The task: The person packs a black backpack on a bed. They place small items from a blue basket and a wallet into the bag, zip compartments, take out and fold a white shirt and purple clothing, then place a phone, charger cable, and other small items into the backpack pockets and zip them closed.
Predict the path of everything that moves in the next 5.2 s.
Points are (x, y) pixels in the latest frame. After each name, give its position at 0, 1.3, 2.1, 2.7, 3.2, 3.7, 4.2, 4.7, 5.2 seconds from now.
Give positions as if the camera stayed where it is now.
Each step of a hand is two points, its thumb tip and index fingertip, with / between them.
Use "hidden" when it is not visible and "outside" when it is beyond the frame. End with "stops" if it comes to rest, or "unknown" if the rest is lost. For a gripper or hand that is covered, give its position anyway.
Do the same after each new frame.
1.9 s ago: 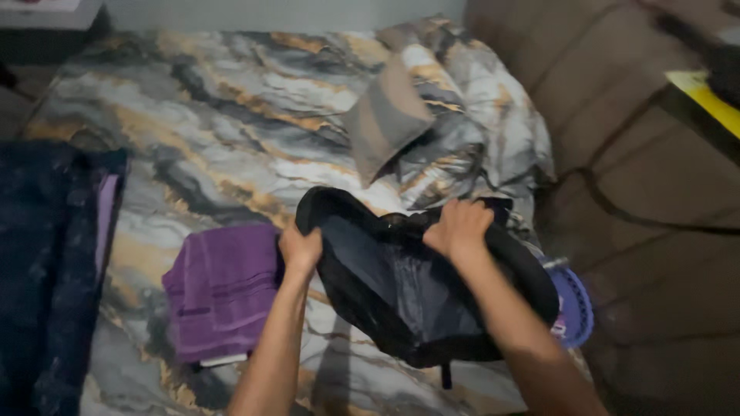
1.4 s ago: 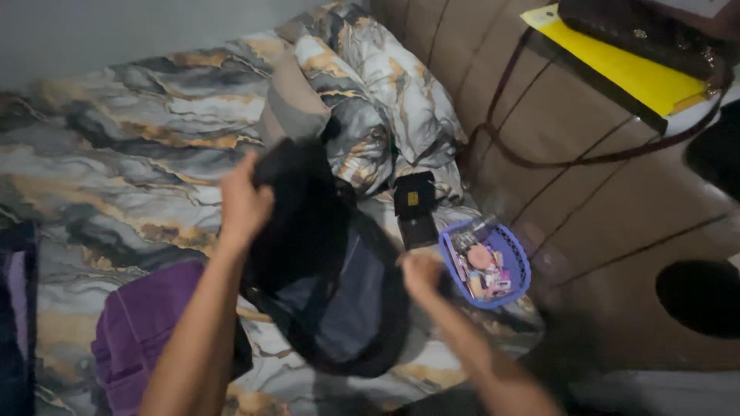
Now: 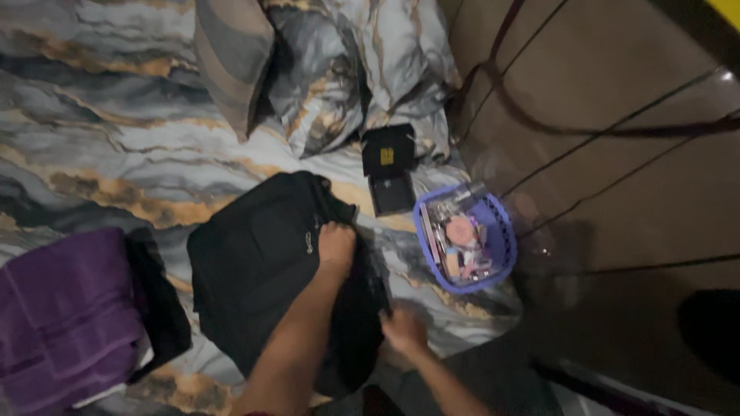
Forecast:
black backpack: (283, 283) (275, 280) (277, 264) (245, 248) (247, 256) (257, 255) (259, 245) (245, 247) (245, 240)
left hand: (345, 241)/(345, 240) (234, 397)/(235, 388) (284, 373)/(253, 325) (211, 311)/(177, 303) (133, 239)/(126, 233) (183, 260)/(174, 242) (247, 254)/(244, 258) (251, 262)/(251, 270) (159, 265)/(184, 303)
right hand: (383, 311)/(391, 318) (324, 329)/(339, 306) (338, 320)/(356, 303) (278, 295)/(298, 300) (234, 219)/(258, 225) (244, 160)/(239, 176) (222, 138)/(226, 160) (276, 209)/(284, 208) (229, 285)/(244, 257)

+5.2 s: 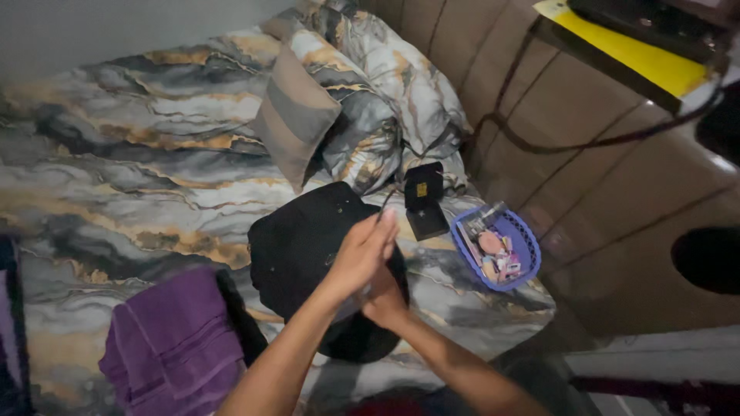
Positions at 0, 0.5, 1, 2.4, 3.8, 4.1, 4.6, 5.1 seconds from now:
black charger with cable: (385, 208) (386, 246) (416, 209) (424, 201) (390, 234) (394, 231) (402, 234) (402, 234)
left hand: (391, 211)/(392, 241) (373, 238)/(386, 245) (405, 266)/(402, 280) (447, 189)/(445, 191) (409, 226)/(390, 231) (412, 221)/(386, 216) (354, 306)/(355, 279) (282, 232)/(283, 210)
right hand: (352, 281)/(354, 264) (422, 258)/(411, 289) (452, 157)/(441, 197) (503, 156)/(453, 162) (423, 258)/(420, 236) (417, 251)/(418, 222) (397, 281)/(402, 261) (337, 246)/(333, 238)

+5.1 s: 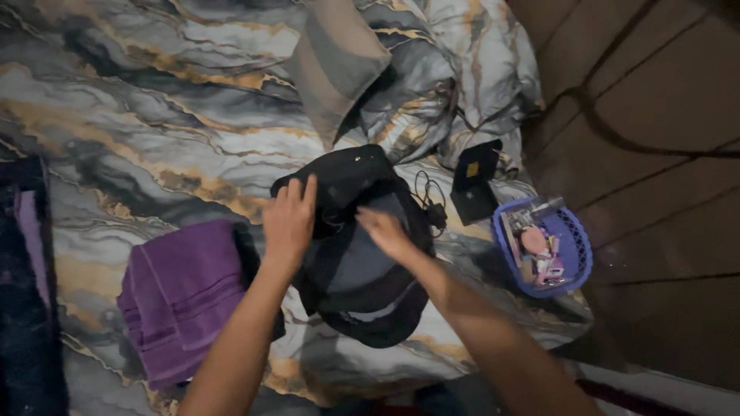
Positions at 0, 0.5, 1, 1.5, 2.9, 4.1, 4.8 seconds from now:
black backpack: (353, 245) (356, 247) (352, 245) (343, 241) (343, 241) (352, 239) (344, 224)
flat black wallet: hidden hidden hidden (408, 292) (488, 264) stops
left hand: (305, 201)/(309, 176) (345, 226)/(340, 209) (352, 245)/(329, 232) (441, 317)/(387, 282) (440, 304)/(435, 304) (362, 205)/(354, 189) (363, 217)/(357, 199)
right hand: (362, 219)/(360, 209) (338, 175)/(335, 167) (352, 196)/(342, 190) (415, 273)/(434, 255) (465, 293)/(461, 282) (338, 176)/(336, 182) (362, 220)/(351, 202)

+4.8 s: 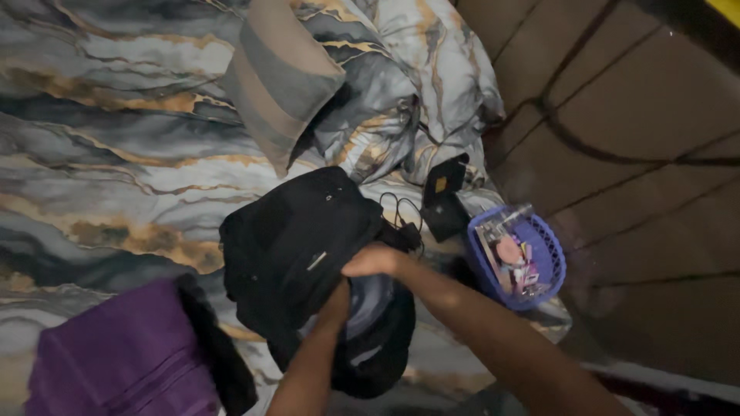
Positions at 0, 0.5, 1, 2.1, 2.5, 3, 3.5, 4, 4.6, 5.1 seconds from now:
black backpack: (318, 277) (335, 289) (335, 289) (339, 293) (326, 299) (321, 285) (327, 284) stops
small glossy black gadget: hidden (423, 352) (428, 289) (440, 271) stops
black power bank: hidden hidden hidden hidden hidden hidden hidden (422, 333) (440, 316) (448, 314)
left hand: (339, 267)/(329, 248) (439, 371)/(423, 356) (442, 300)/(433, 282) (394, 355)/(388, 358) (316, 297)/(300, 268) (328, 222)/(316, 209) (352, 265)/(332, 252) (465, 370)/(412, 336) (472, 338)/(448, 317) (473, 350)/(451, 315)
right hand: (338, 274)/(323, 253) (443, 345)/(437, 333) (474, 350)/(476, 336) (427, 325)/(421, 317) (338, 269)/(327, 250) (318, 236)/(311, 237) (336, 239)/(329, 235) (445, 340)/(444, 322) (450, 335)/(448, 325) (458, 326)/(455, 313)

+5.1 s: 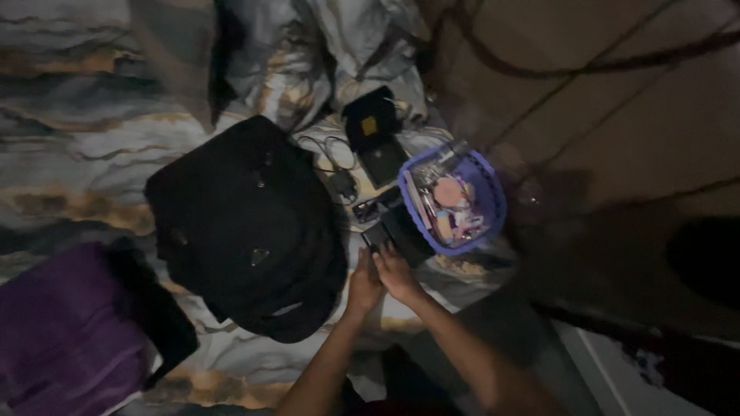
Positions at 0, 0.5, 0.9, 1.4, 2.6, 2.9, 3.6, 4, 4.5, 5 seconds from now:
black backpack: (247, 225) (245, 230) (230, 223) (228, 220) (247, 232) (244, 224) (244, 224) (244, 224) (246, 224) (239, 240)
white smartphone: hidden hidden hidden (209, 160) (272, 225) (299, 269) (366, 277) stops
left hand: (385, 273)/(364, 242) (279, 287)/(265, 282) (200, 264)/(188, 250) (216, 169)/(206, 161) (275, 250)/(241, 231) (282, 255)/(285, 246) (361, 283)/(356, 274) (367, 293)/(345, 276) (250, 277)/(234, 257) (59, 232)/(55, 220)
right hand: (375, 252)/(377, 241) (324, 240)/(319, 248) (285, 213)/(278, 221) (157, 87)/(147, 100) (229, 179)/(251, 175) (275, 234)/(301, 206) (372, 289)/(378, 286) (374, 293)/(379, 278) (332, 274)/(343, 266) (291, 258)/(291, 275)

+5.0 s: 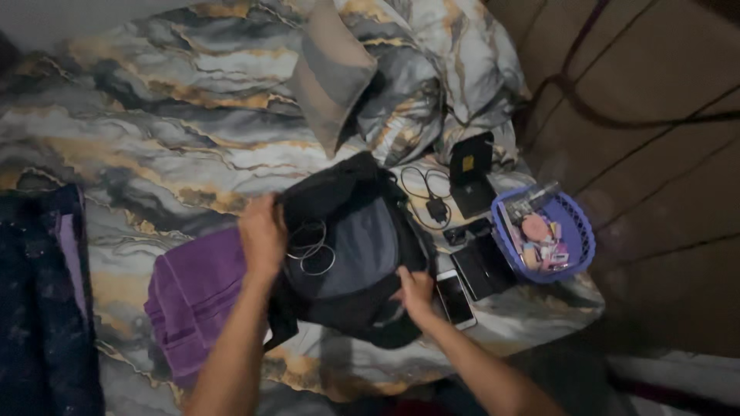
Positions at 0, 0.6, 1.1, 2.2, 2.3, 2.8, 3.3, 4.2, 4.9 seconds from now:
black backpack: (353, 248) (341, 264) (355, 262) (346, 255) stops
white charger cable: (311, 248) (329, 266) (344, 281) (369, 267) (377, 265) (393, 249) (402, 274) (462, 234) (470, 226)
left hand: (280, 206)/(279, 197) (340, 234)/(330, 246) (340, 261)/(327, 239) (338, 254)/(344, 268) (354, 256)/(359, 272) (392, 247)/(392, 269) (392, 248)/(391, 267) (437, 272)/(428, 277) (417, 271)/(413, 276)
right hand: (402, 267)/(396, 284) (366, 296)/(376, 320) (303, 233)/(316, 232) (378, 271)/(370, 282) (387, 278)/(381, 283) (481, 284)/(461, 280) (449, 268)/(421, 253) (466, 226)/(453, 220) (463, 210)/(452, 208)

